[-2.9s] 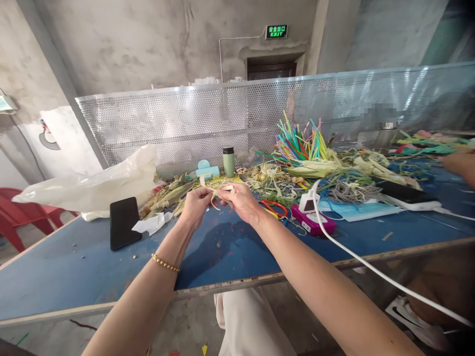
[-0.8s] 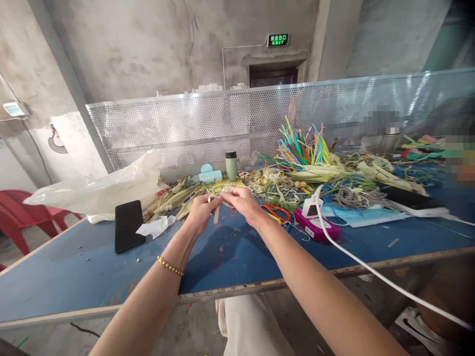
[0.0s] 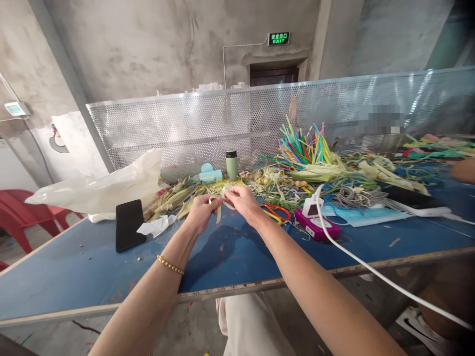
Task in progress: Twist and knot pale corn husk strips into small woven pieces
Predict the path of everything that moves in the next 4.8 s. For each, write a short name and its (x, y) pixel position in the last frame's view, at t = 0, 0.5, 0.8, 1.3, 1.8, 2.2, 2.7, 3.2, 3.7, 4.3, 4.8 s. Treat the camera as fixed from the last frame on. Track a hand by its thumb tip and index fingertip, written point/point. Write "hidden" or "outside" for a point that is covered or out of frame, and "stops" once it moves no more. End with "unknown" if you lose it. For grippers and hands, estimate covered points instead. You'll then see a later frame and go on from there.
pale corn husk strip: (221, 202) (219, 203) (219, 204) (219, 203) (220, 204) (219, 202) (215, 195) (217, 196) (220, 198) (223, 210) (221, 233)
left hand: (226, 198)/(221, 206) (227, 202)/(220, 206) (226, 201)/(219, 206) (225, 200)/(219, 201) (225, 201)/(220, 205) (226, 201)/(219, 207) (219, 193)/(215, 197) (221, 194)/(214, 201) (223, 194)/(214, 205) (230, 207)/(213, 215) (230, 237)/(227, 237)
right hand: (220, 193)/(226, 201) (223, 203)/(224, 207) (223, 202)/(225, 205) (220, 202)/(222, 206) (222, 203)/(225, 206) (222, 203)/(226, 206) (216, 200)/(220, 207) (217, 200)/(226, 208) (225, 189)/(227, 196) (224, 195)/(220, 194) (220, 228)/(224, 230)

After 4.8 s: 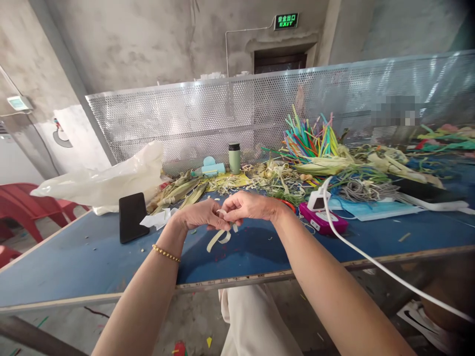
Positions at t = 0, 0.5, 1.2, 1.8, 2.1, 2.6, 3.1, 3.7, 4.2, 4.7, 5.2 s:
pale corn husk strip: (224, 226) (225, 212) (223, 226) (221, 220) (223, 208) (222, 211) (224, 201) (224, 202) (222, 198) stops
left hand: (233, 230)/(230, 230) (230, 212)/(230, 214) (230, 228)/(229, 230) (225, 219)/(225, 220) (228, 208)/(227, 208) (228, 215)/(225, 214) (228, 199)/(223, 202) (233, 199)/(225, 206) (229, 193)/(224, 199) (229, 195)/(224, 198) (230, 192)/(221, 201)
right hand: (223, 221)/(227, 223) (221, 205)/(223, 204) (225, 221)/(228, 220) (219, 212)/(225, 212) (217, 198)/(224, 202) (216, 200)/(222, 205) (222, 191)/(229, 198) (228, 197)/(230, 199) (224, 192)/(227, 198) (225, 196)/(226, 201) (224, 198)/(227, 204)

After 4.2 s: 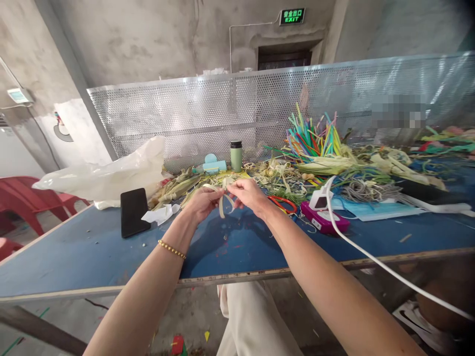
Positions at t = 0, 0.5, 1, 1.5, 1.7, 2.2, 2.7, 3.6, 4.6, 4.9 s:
left hand: (231, 191)/(225, 196) (231, 192)/(226, 195) (232, 189)/(222, 198) (224, 185)/(218, 189) (226, 185)/(220, 189) (226, 187)/(219, 192) (226, 187)/(218, 193) (237, 199)/(227, 206) (226, 188)/(222, 191) (227, 190)/(220, 187)
right hand: (225, 189)/(228, 196) (226, 194)/(227, 198) (225, 195)/(228, 201) (222, 191)/(225, 195) (221, 192)/(226, 202) (223, 194)/(226, 204) (222, 195)/(225, 206) (229, 189)/(231, 195) (223, 187)/(226, 191) (219, 190)/(223, 192)

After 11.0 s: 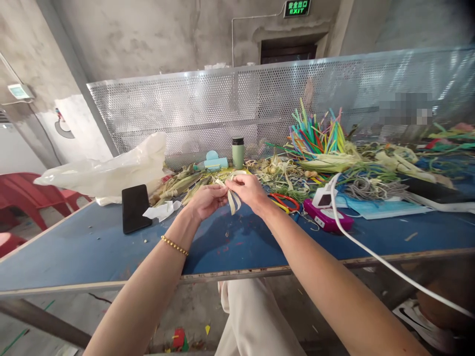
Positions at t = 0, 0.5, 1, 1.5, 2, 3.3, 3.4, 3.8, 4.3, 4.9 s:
pale corn husk strip: (229, 193) (227, 189) (225, 184) (228, 185) (229, 187) (225, 184) (225, 184) (226, 186) (226, 185) (224, 181)
left hand: (232, 188)/(227, 191) (233, 190)/(227, 197) (238, 187)/(232, 196) (239, 191)/(233, 200) (236, 193)/(230, 196) (230, 188)/(225, 194) stops

